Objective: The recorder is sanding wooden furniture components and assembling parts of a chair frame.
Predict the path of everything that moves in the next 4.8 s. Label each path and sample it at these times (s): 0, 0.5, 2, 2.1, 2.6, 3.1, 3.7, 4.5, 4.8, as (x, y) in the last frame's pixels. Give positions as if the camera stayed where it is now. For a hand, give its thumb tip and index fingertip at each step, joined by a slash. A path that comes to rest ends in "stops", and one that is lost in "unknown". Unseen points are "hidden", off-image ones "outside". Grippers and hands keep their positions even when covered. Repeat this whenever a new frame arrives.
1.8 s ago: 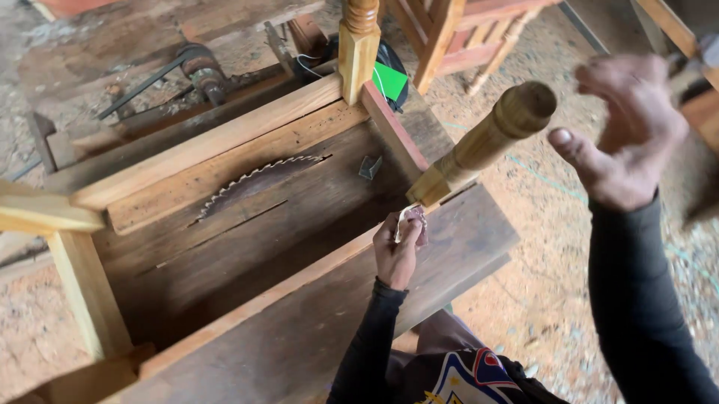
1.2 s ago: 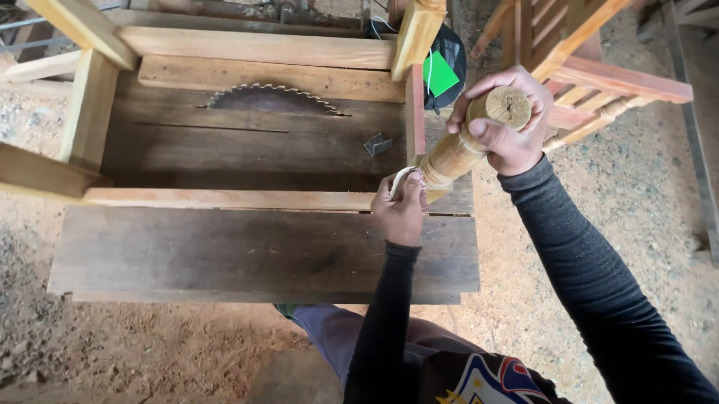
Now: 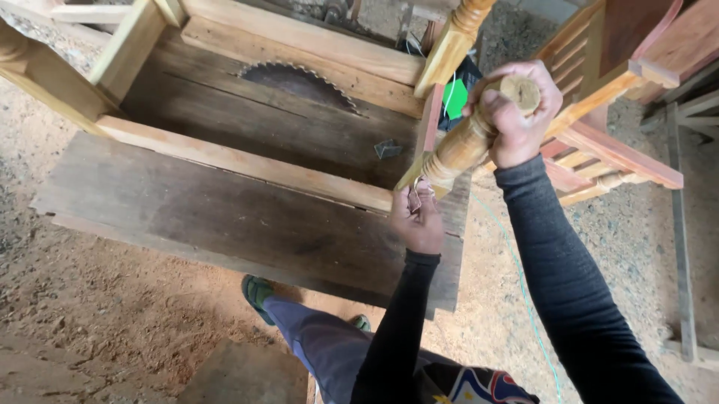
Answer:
small folded piece of sandpaper: (417, 193) (425, 186) (417, 163) (418, 179) (415, 165) (418, 181) (419, 187) (412, 173) (413, 172)
left hand: (427, 185)/(421, 179) (433, 178)/(428, 189) (422, 161)/(411, 180) (428, 172)/(419, 191) (426, 160)/(413, 180) (431, 177)/(419, 195) (433, 178)/(422, 195) (424, 167)/(411, 186) (425, 167)/(409, 186)

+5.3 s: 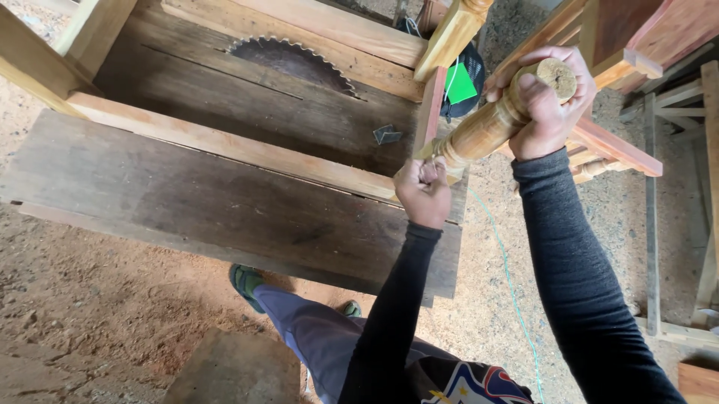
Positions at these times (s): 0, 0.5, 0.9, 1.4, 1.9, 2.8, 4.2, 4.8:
small folded piece of sandpaper: (430, 167) (422, 143) (427, 155) (424, 149) (448, 182) (426, 158) (429, 136) (417, 169)
left hand: (442, 162)/(431, 178) (435, 141)/(422, 156) (437, 154)/(426, 168) (437, 147)/(424, 164) (451, 181)/(448, 188) (437, 151)/(432, 171) (441, 134)/(434, 145) (427, 162)/(420, 177)

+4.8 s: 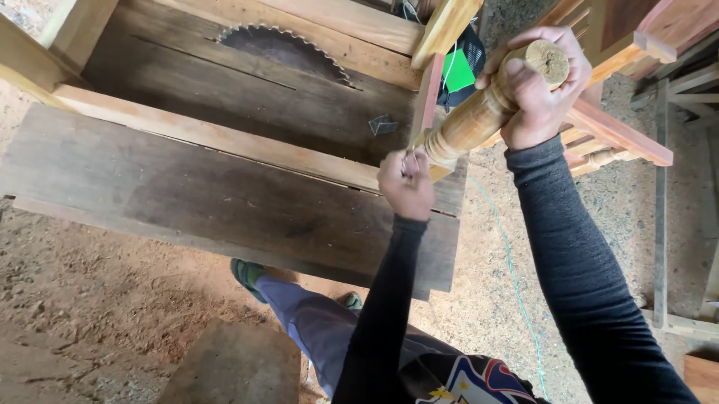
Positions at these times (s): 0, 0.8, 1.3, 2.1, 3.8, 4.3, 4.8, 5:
small folded piece of sandpaper: (409, 160) (410, 159) (406, 181) (356, 109) (520, 139) (531, 158) (539, 172) (548, 159)
left hand: (419, 153)/(412, 169) (412, 153)/(412, 162) (417, 177)/(405, 192) (363, 105)/(362, 114) (525, 137)/(534, 127) unknown
right hand: (518, 59)/(518, 43) (509, 68)/(511, 50) (490, 69)/(518, 42) (455, 119)/(519, 105) (502, 146)/(543, 147) unknown

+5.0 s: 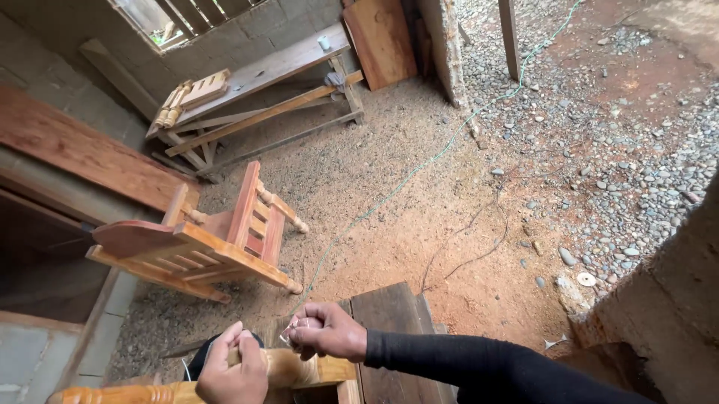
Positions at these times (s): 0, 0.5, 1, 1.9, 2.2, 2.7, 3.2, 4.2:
small folded piece of sandpaper: (290, 332) (301, 342) (285, 356) (326, 345) (313, 350) (323, 353) (325, 355) (340, 346)
left hand: (248, 333)/(241, 324) (247, 355)/(242, 346) (234, 368)/(243, 352) (250, 361)/(254, 349) (249, 362)/(253, 350) (254, 361)/(255, 348) stops
right hand: (292, 331)/(293, 331) (302, 333)/(298, 325) (275, 344)/(280, 349) (318, 337)/(317, 341) (305, 345)/(323, 344) (312, 349)/(326, 350) (319, 348)/(330, 353) (329, 348)/(339, 350)

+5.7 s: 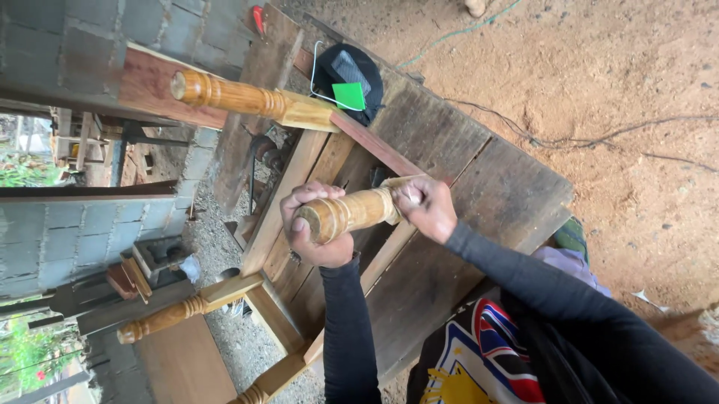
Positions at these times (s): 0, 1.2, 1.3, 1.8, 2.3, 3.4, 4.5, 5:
small folded piece of sandpaper: (407, 196) (411, 227) (419, 215) (404, 186) (398, 179) (392, 175) (402, 188) (386, 169)
right hand: (397, 193)/(398, 195) (406, 219)/(416, 228) (410, 212)/(420, 220) (394, 185)/(402, 189) (392, 183)/(397, 185) (387, 180)/(398, 177) (393, 192)/(392, 184) (389, 173)/(395, 164)

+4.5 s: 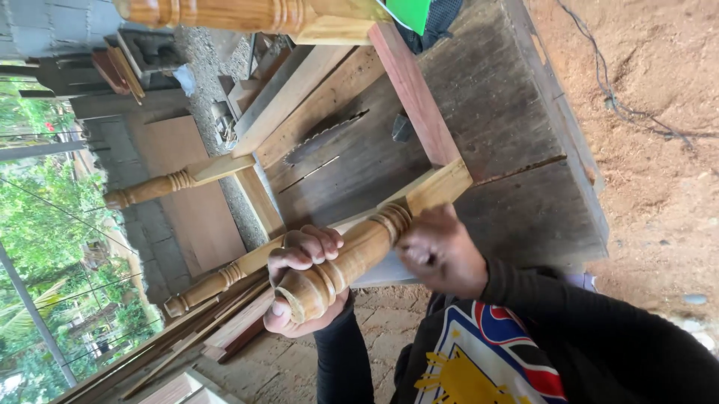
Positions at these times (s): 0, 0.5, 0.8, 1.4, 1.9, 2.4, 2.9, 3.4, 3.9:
small folded piece of sandpaper: (413, 251) (407, 195) (404, 197) (344, 283) (339, 268) (348, 295) (352, 311) (412, 322) outside
left hand: (277, 307)/(307, 266) (278, 309)/(307, 268) (276, 306)/(305, 263) (270, 314)/(295, 269) (270, 304)/(276, 253) (277, 284)/(285, 240) (275, 281)/(292, 242) (392, 245)/(360, 203) (375, 250)/(363, 187)
right hand: (401, 248)/(403, 244) (409, 199)/(419, 197) (403, 204)/(414, 200) (334, 285)/(345, 282) (327, 272)/(346, 280) (326, 283)/(343, 298) (330, 290)/(346, 305) (409, 311)/(420, 330) outside

